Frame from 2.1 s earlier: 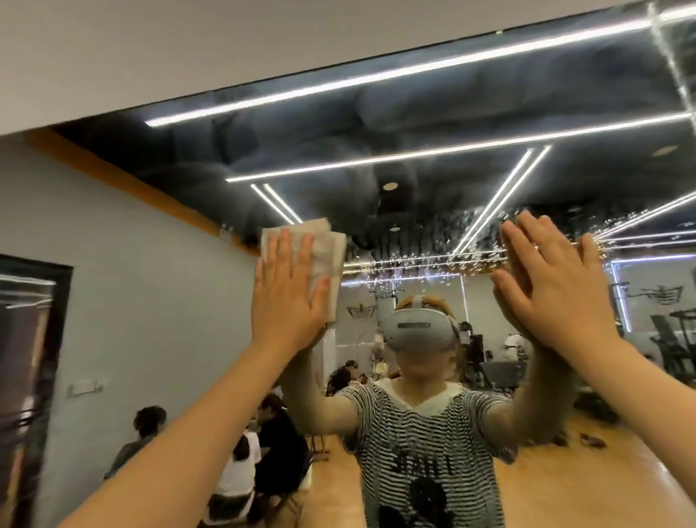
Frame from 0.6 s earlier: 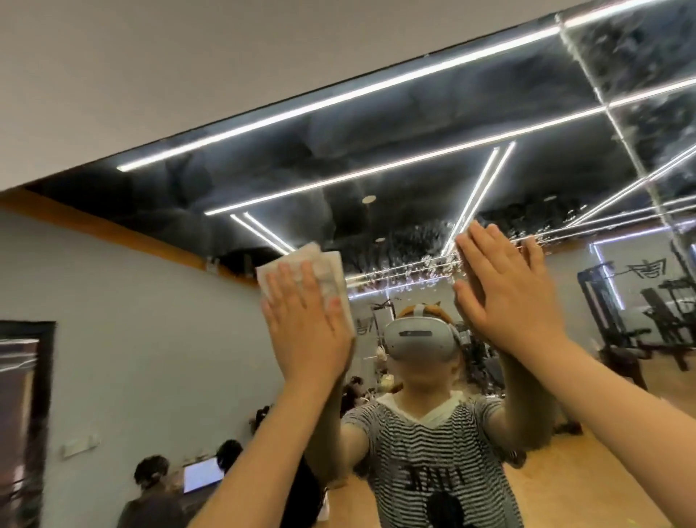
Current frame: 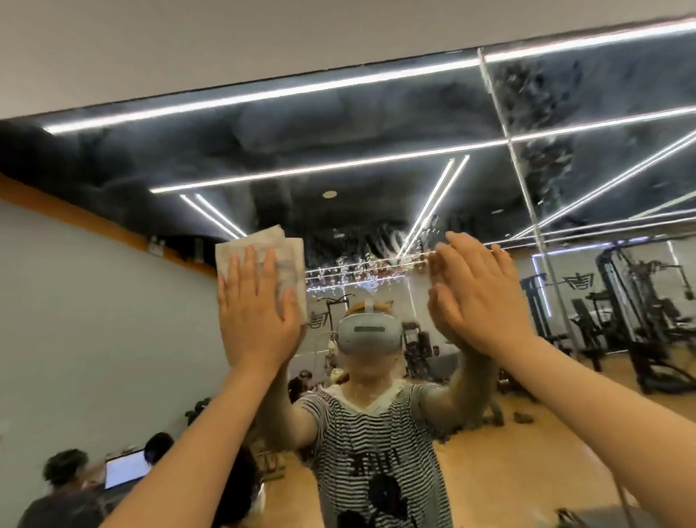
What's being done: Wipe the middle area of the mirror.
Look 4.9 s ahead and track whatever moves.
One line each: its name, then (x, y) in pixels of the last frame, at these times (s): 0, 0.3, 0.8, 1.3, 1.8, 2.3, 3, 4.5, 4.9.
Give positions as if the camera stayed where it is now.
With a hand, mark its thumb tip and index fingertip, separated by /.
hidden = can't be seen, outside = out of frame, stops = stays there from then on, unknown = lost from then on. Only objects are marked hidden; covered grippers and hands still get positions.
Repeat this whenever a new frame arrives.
folded white cleaning cloth: (262, 277) (262, 278) (265, 279) (286, 271) (306, 265) (303, 225) (339, 237) (449, 230) (522, 267)
left hand: (286, 285)/(265, 250) (287, 286)/(265, 250) (291, 283)/(261, 246) (300, 279)/(284, 236) (335, 279)/(308, 231) (332, 231)/(301, 186) (374, 242)/(327, 207) (489, 238)/(455, 189) (563, 285)/(531, 230)
right hand: (441, 280)/(444, 246) (481, 262)/(492, 225) (483, 262)/(492, 227) (483, 264)/(492, 228) (482, 266)/(491, 229) (485, 264)/(492, 229) (485, 263)/(491, 228) (550, 271)/(552, 235) (568, 267)/(564, 235)

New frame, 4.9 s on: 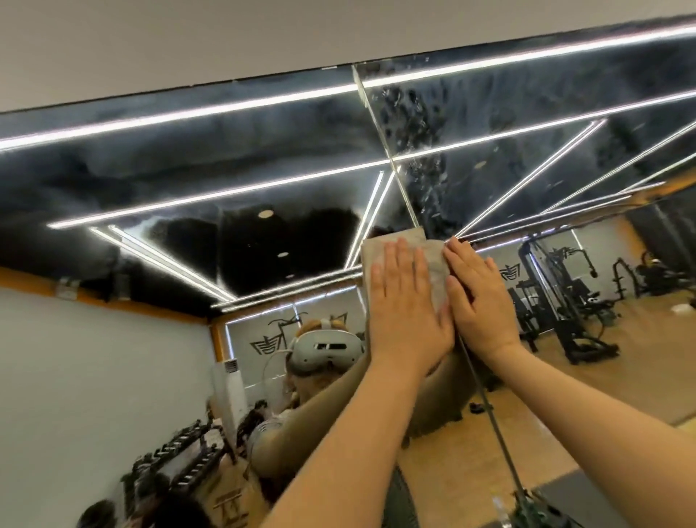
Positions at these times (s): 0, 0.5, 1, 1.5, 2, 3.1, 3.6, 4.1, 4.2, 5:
folded white cleaning cloth: (408, 278) (408, 271) (415, 306) (415, 306) (351, 319) (396, 298) (334, 326) (253, 348) (254, 343) (167, 386)
left hand: (446, 291)/(412, 239) (446, 279)/(408, 228) (434, 336)/(407, 271) (200, 487)/(176, 410) (195, 477)/(146, 415) (193, 476)/(145, 416) (194, 479)/(149, 417) (45, 519)/(30, 440) outside outside
right hand: (447, 273)/(445, 240) (446, 277)/(437, 239) (437, 317)/(415, 272) (377, 325)/(383, 267) (282, 330)/(310, 278) (362, 302)/(368, 258) (275, 335)/(308, 280) (212, 367)/(222, 306) (212, 359)/(222, 302) (127, 407)/(134, 348)

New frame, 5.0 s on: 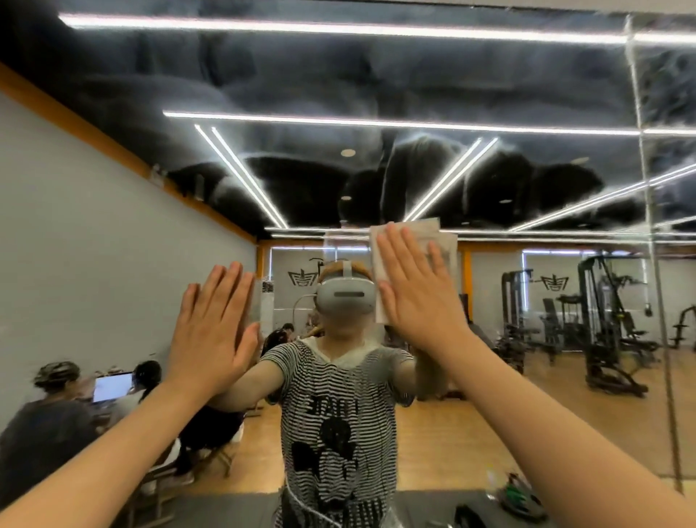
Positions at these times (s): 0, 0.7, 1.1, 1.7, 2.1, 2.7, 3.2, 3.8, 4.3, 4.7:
folded white cleaning cloth: (414, 271) (408, 267) (351, 281) (349, 281) (344, 280) (226, 286) (304, 281) (175, 273) (279, 274) (169, 270)
left hand: (255, 319)/(244, 267) (255, 320)/(245, 269) (255, 321)/(242, 267) (31, 308)/(21, 267) (30, 309)/(21, 266) stops
right hand: (384, 277)/(388, 234) (361, 266)/(375, 222) (307, 287)/(317, 241) (309, 287)/(321, 239) (306, 286)/(324, 240) (186, 289)/(202, 244) (268, 273)/(298, 232) (135, 281)/(150, 233) (243, 271)/(271, 229) (124, 268)/(151, 224)

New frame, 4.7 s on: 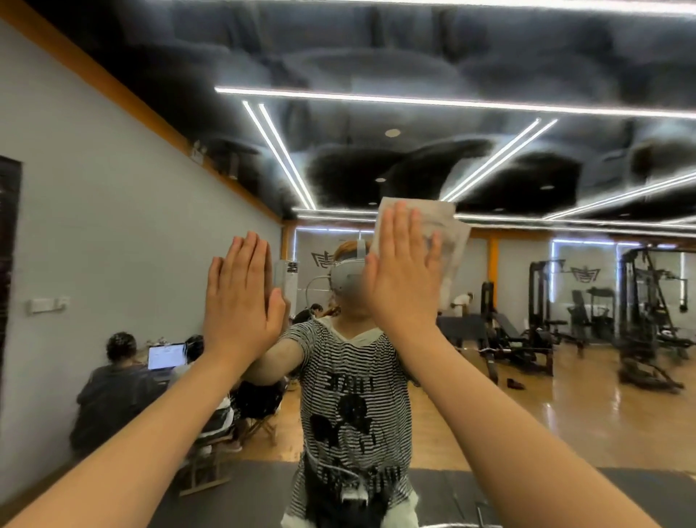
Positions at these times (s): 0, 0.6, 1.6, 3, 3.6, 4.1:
folded white cleaning cloth: (419, 253) (420, 254) (418, 257) (401, 251) (328, 248) (363, 250)
left hand: (276, 285)/(257, 239) (276, 281)/(256, 236) (134, 269)/(130, 223) (122, 266)/(106, 224) stops
right hand: (374, 249)/(395, 206) (371, 250)/(395, 207) (370, 257)/(392, 211) (359, 236)/(393, 201) (294, 248)/(310, 205) (321, 240)/(354, 202)

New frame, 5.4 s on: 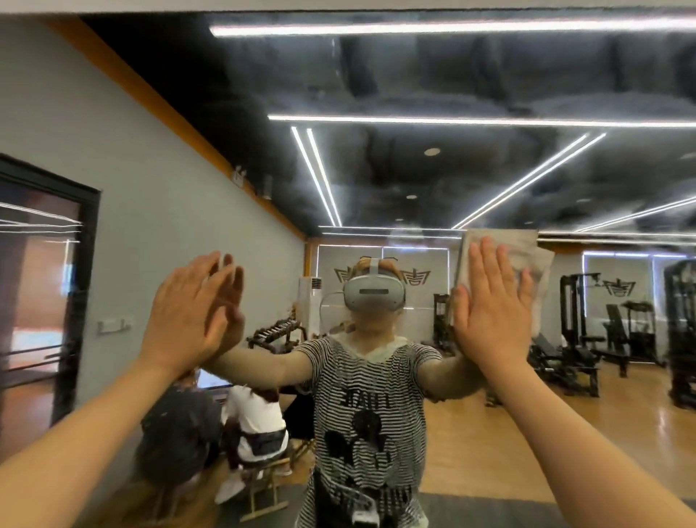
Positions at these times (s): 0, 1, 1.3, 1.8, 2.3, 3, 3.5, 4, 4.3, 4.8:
folded white cleaning cloth: (502, 284) (395, 278) (500, 281) (370, 274) (374, 275) (375, 274) (370, 277) (362, 280) (286, 279) (342, 276)
left hand: (224, 308)/(222, 267) (218, 300)/(203, 258) (219, 298)/(204, 258) (217, 298)/(203, 257) (219, 297)/(204, 255) (218, 297)/(200, 253) (206, 300)/(207, 256) (107, 301)/(111, 258) stops
right hand: (460, 280)/(480, 240) (362, 284)/(375, 245) (462, 277)/(486, 240) (320, 278)/(342, 232) (327, 282)/(348, 244) (329, 283)/(351, 239) (328, 283)/(351, 243) (321, 280)/(350, 238) (243, 281)/(266, 238) (316, 286)/(326, 243)

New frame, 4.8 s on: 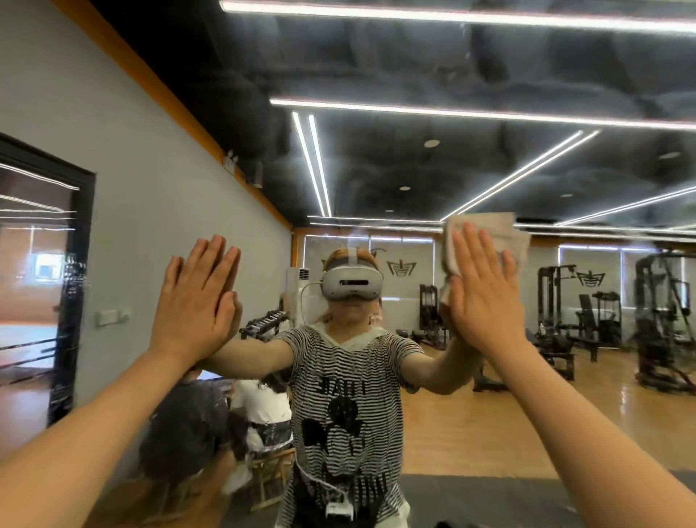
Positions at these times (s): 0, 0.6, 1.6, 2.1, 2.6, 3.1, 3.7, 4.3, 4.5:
folded white cleaning cloth: (484, 262) (319, 254) (328, 264) (325, 264) (322, 265) (322, 265) (309, 266) (194, 254) (284, 266)
left hand: (230, 289)/(230, 245) (230, 289)/(231, 243) (230, 290)/(229, 243) (233, 291)/(230, 244) (234, 292)/(232, 246) (228, 296)/(234, 252) (15, 283)/(3, 240) stops
right hand: (453, 273)/(461, 230) (282, 266)/(288, 222) (282, 272)/(303, 228) (286, 274)/(306, 230) (284, 272)/(304, 229) (282, 274)/(303, 229) (274, 259)/(306, 227) (166, 264)/(177, 222) (257, 266)/(276, 225)

